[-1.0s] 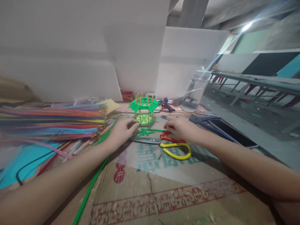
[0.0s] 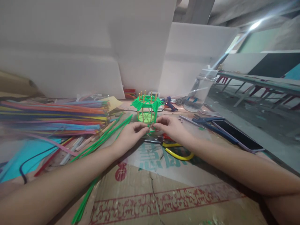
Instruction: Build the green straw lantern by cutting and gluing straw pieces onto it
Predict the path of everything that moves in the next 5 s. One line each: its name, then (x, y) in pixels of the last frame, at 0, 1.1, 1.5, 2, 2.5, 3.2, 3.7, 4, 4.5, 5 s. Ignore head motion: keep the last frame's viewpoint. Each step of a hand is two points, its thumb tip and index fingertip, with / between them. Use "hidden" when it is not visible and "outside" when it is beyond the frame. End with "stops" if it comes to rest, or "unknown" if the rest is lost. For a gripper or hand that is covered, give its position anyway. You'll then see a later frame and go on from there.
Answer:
green straw piece: (153, 124) (157, 118) (159, 117) (159, 117) (159, 117) (160, 118) stops
left hand: (150, 129)/(150, 132) (150, 131)/(151, 124) (151, 133)/(150, 136) (153, 135)/(152, 136) (152, 136)/(152, 138) (153, 136)/(152, 138) (151, 133)/(149, 138) (153, 134)/(151, 139) (152, 131)/(153, 136) (153, 135)/(153, 136)
right hand: (153, 125)/(155, 126) (149, 129)/(153, 133) (150, 129)/(153, 131) (151, 127)/(155, 131) (150, 129)/(155, 133) (152, 130)/(156, 134) (152, 130)/(154, 135) (151, 130)/(155, 134) stops

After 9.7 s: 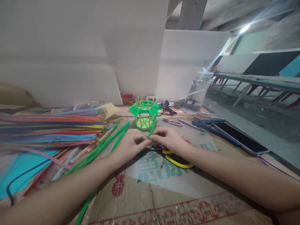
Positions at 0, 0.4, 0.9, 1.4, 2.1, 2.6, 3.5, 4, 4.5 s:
scissors with yellow and red handles: (165, 152) (165, 152) (165, 152) (165, 150) (181, 133) (179, 140) (176, 146) stops
green straw piece: (153, 124) (155, 124) (154, 125) (151, 126) (140, 102) (151, 112) (158, 118) stops
left hand: (151, 140)/(149, 145) (152, 142)/(151, 144) (150, 140)/(149, 145) (149, 138)/(147, 145) (139, 121)/(135, 131) (145, 131)/(140, 139) (149, 139)/(145, 145) stops
right hand: (149, 137)/(153, 141) (149, 137)/(154, 140) (148, 137)/(151, 138) (177, 152)/(160, 145) (175, 142)/(172, 133) (171, 150)/(171, 141) (169, 158)/(171, 149) (173, 161)/(170, 149) (172, 160)/(170, 150)

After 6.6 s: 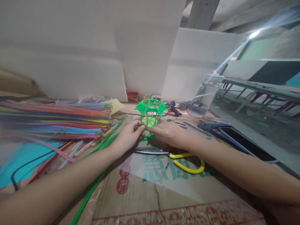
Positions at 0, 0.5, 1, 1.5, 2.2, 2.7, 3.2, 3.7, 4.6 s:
green straw piece: (151, 131) (162, 131) stops
left hand: (147, 125)/(146, 128) (158, 138)/(157, 137) (157, 139)/(159, 143) (158, 141)/(159, 146) (159, 145)/(160, 149) (159, 145)/(160, 147) (160, 144)/(160, 148) (160, 145)/(159, 149) (159, 144)/(158, 150)
right hand: (155, 134)/(151, 133) (160, 133)/(159, 130) (159, 133)/(161, 135) (155, 137)/(160, 139) stops

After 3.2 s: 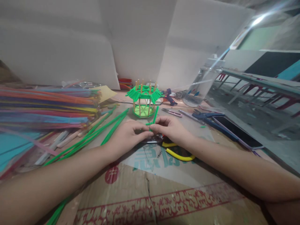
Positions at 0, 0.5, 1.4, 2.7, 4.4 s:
scissors with yellow and red handles: (165, 144) (165, 144) (165, 144) (164, 142) (184, 136)
green straw piece: (155, 116) (156, 116) (155, 117) (149, 107) (157, 112)
left hand: (153, 133)/(153, 137) (153, 133)/(152, 138) (152, 132)/(150, 139) (150, 119)/(145, 129) (150, 127)/(151, 132)
right hand: (148, 127)/(155, 130) (149, 126)/(155, 130) (148, 127)/(154, 129) (176, 142)/(159, 135) (178, 150)/(170, 133)

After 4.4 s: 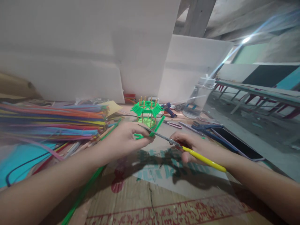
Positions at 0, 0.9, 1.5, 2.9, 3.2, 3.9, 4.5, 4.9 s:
scissors with yellow and red handles: (182, 147) (179, 146) (178, 141) (166, 152) stops
green straw piece: (158, 126) (156, 125) (150, 132) (147, 135) (152, 129) (154, 133) stops
left hand: (152, 139)/(153, 143) (151, 138)/(151, 141) (151, 137)/(144, 146) (146, 132)/(147, 133) (148, 133)/(147, 137) (152, 139)/(153, 143) (152, 139)/(154, 141) (154, 144)/(152, 145)
right hand: (177, 160)/(170, 144) (173, 158)/(171, 147) (171, 149)/(170, 140) (152, 136)/(151, 137) (157, 130)/(156, 132) (152, 135)/(155, 133) (151, 134)/(155, 136) (151, 135)/(155, 138)

